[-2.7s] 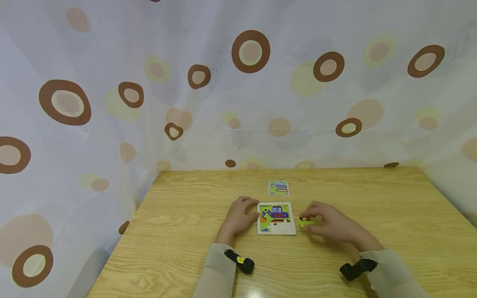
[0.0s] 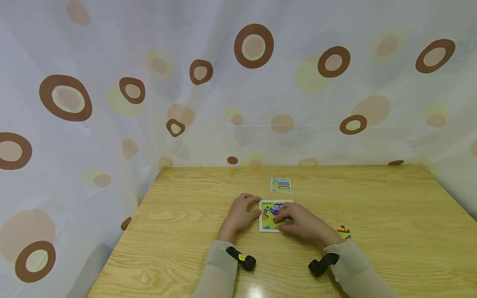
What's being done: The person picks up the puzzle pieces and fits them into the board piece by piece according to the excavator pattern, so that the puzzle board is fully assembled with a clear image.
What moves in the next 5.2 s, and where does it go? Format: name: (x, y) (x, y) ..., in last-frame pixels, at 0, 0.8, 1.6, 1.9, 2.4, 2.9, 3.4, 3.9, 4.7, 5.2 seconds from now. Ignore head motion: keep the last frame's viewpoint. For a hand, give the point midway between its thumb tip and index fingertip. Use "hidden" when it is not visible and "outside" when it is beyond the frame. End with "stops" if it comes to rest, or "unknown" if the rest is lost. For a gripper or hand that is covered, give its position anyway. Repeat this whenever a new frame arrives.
green puzzle piece with red and orange track: (344, 233) (344, 233) (344, 233) (344, 233) (344, 233) (344, 233) (344, 233) (344, 233) (343, 233) (326, 226)
right hand: (280, 222) (280, 223) (287, 219) (296, 217) (309, 216) (320, 217) (330, 219) (337, 225) (338, 228) (324, 222)

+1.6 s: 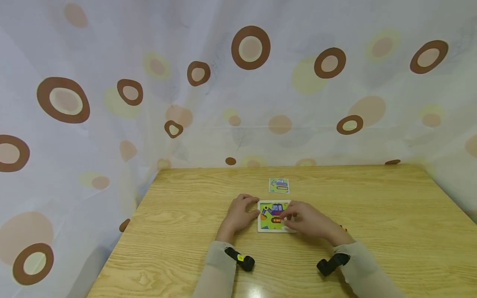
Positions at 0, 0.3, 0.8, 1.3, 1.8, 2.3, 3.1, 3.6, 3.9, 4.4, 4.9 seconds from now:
green puzzle piece with red and orange track: (344, 228) (344, 228) (344, 228) (344, 228) (344, 228) (344, 228) (340, 232) (323, 225) (315, 223) (300, 222) (289, 223)
right hand: (285, 218) (294, 217) (307, 215) (318, 217) (328, 219) (334, 224) (336, 227) (321, 221) (314, 219) (300, 219) (290, 221)

